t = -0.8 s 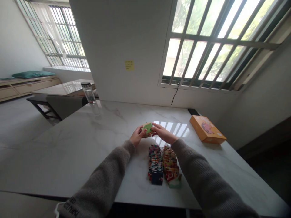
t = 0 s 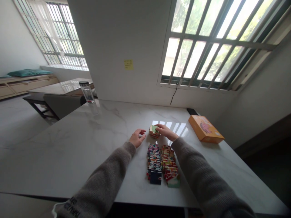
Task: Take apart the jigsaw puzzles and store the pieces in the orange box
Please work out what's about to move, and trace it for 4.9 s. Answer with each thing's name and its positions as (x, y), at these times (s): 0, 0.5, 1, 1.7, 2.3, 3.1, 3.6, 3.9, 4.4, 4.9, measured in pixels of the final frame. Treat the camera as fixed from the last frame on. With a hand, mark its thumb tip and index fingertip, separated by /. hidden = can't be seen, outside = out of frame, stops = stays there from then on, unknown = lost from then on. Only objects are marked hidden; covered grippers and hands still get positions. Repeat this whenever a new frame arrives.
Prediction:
plain green jigsaw piece: (154, 129) (154, 129) (155, 129) (149, 132) (148, 134) (134, 131) stops
green and orange patterned jigsaw piece: hidden hidden hidden hidden hidden (154, 130) (155, 131) (149, 130) (145, 138) (153, 135)
left hand: (145, 135)/(146, 133) (144, 134)/(146, 132) (147, 135)/(148, 128) (147, 132)/(143, 133) (147, 140)/(147, 130) (134, 131)/(134, 124) (143, 132)/(145, 130) (149, 132)/(148, 129) (147, 132)/(144, 133) (151, 140)/(151, 134)
right hand: (156, 129)/(153, 128) (157, 133)/(157, 131) (158, 134)/(156, 130) (155, 137)/(148, 135) (152, 141)/(150, 133) (158, 134)/(158, 131) (157, 135)/(157, 130) (151, 141)/(151, 134) (150, 143)/(148, 142) (152, 140)/(153, 139)

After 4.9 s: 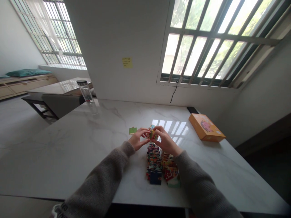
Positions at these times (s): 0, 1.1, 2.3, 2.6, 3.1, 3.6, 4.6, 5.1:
green and orange patterned jigsaw piece: (153, 134) (133, 130) (132, 129) (132, 129) (132, 129) (132, 129) hidden hidden
pale blue jigsaw piece: (153, 127) (154, 128) hidden hidden (173, 134) (173, 134) hidden hidden
multicolored jigsaw piece: hidden hidden (155, 128) (154, 128) (151, 137) (151, 132) (135, 129) (133, 129)
left hand: (151, 139)/(151, 133) (132, 132)/(134, 129) (144, 135)/(147, 133) (144, 135)/(147, 133) (146, 131)/(145, 130) (148, 136)/(146, 130) (136, 132)/(138, 128) (142, 134)/(145, 132)
right hand: (152, 140)/(153, 139) (158, 132)/(156, 129) (166, 132)/(163, 129) (158, 132)/(157, 130) (155, 139)/(150, 136) (153, 138)/(152, 134) (158, 134)/(156, 128) (157, 135)/(157, 129)

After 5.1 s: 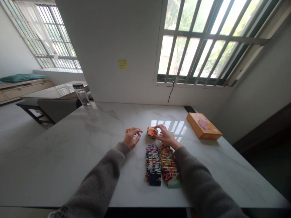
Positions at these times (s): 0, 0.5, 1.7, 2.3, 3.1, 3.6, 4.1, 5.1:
red and orange jigsaw piece: (152, 131) (151, 132) (170, 134) (170, 134) hidden hidden hidden hidden
orange jigsaw piece: hidden hidden (154, 131) (154, 131) (154, 132) (159, 134) (138, 126) (132, 130)
left hand: (140, 136)/(143, 133) (143, 134)/(143, 127) (150, 134)/(151, 132) (150, 135)/(151, 134) (152, 135)/(152, 132) (156, 141)/(156, 132) (136, 131)/(136, 126) (139, 137)/(141, 133)
right hand: (155, 136)/(154, 130) (154, 137)/(153, 130) (172, 138)/(170, 135) (172, 137)/(170, 133) (158, 135)/(156, 131) (162, 130)/(160, 128) (165, 129)/(163, 128) (155, 134)/(154, 133)

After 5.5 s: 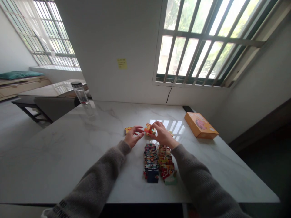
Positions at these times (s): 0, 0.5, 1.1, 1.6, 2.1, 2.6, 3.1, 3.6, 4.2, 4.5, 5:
red and yellow jigsaw piece: (149, 128) (148, 137) (132, 128) (129, 130) (127, 129) (127, 129) hidden hidden hidden hidden hidden
teal and green jigsaw piece: hidden (150, 128) (150, 128) (150, 128) (148, 128) (147, 132) (128, 128) stops
yellow jigsaw piece: hidden hidden hidden hidden hidden hidden (150, 129) (150, 129) (151, 129) (146, 135) (149, 133)
left hand: (144, 134)/(143, 129) (145, 134)/(144, 130) (134, 133)/(134, 128) (128, 134)/(128, 130) (140, 131)/(140, 126) (147, 137)/(146, 129) (126, 132)/(128, 128) (129, 131)/(130, 127) (140, 134)/(141, 130) (143, 131)/(142, 128) (147, 139)/(145, 128)
right hand: (150, 135)/(150, 130) (150, 135)/(149, 132) (159, 129)/(158, 132) (156, 131)/(155, 129) (152, 133)/(151, 128) (150, 134)/(149, 125) (156, 131)/(154, 128) (154, 133)/(152, 130) (154, 134)/(153, 131) (150, 138)/(146, 132) (152, 131)/(150, 126)

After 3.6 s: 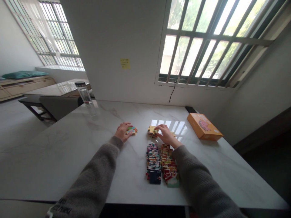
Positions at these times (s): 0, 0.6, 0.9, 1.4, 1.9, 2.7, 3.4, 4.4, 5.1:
yellow jigsaw piece: (153, 129) (153, 130) (149, 135) (152, 134) (152, 143) (130, 129) stops
pale yellow and orange jigsaw piece: hidden hidden hidden hidden (153, 130) (153, 131) (170, 133) hidden (168, 135)
blue jigsaw piece: hidden hidden hidden hidden hidden hidden (153, 130) (155, 133) (172, 133)
left hand: (131, 131)/(133, 127) (142, 134)/(144, 130) (146, 131)/(144, 128) (149, 139)/(148, 128) (150, 148)/(153, 139) (130, 131)/(130, 127) (144, 134)/(146, 132) (154, 138)/(152, 135) (151, 135)/(152, 131)
right hand: (157, 134)/(155, 130) (156, 134)/(156, 131) (153, 138)/(149, 133) (155, 132)/(153, 126) (153, 137)/(154, 122) (157, 135)/(156, 131) (174, 137)/(171, 133) (159, 138)/(156, 133) (173, 135)/(171, 132)

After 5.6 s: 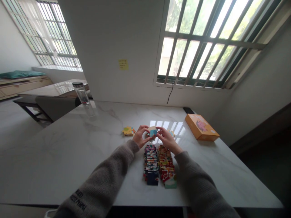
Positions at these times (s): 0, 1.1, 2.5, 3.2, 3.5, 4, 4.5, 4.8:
blue and cream jigsaw piece: (153, 131) (151, 140) (128, 130) (127, 129) (127, 129) hidden hidden hidden
green and yellow jigsaw piece: hidden hidden (150, 132) (146, 137) (148, 135) (127, 127) stops
cream patterned jigsaw piece: hidden hidden hidden hidden hidden (151, 132) (152, 132) (163, 129)
left hand: (152, 137)/(150, 134) (151, 145)/(152, 136) (128, 134)/(127, 130) (143, 133)/(145, 132) (146, 141)/(146, 129) (125, 131)/(126, 125) (128, 132)/(128, 127) (138, 137)/(141, 134)
right hand: (157, 134)/(156, 128) (154, 138)/(156, 136) (156, 136)/(154, 134) (149, 138)/(148, 127) (150, 135)/(149, 127) (160, 131)/(157, 129) (156, 135)/(154, 132) (167, 133)/(166, 128)

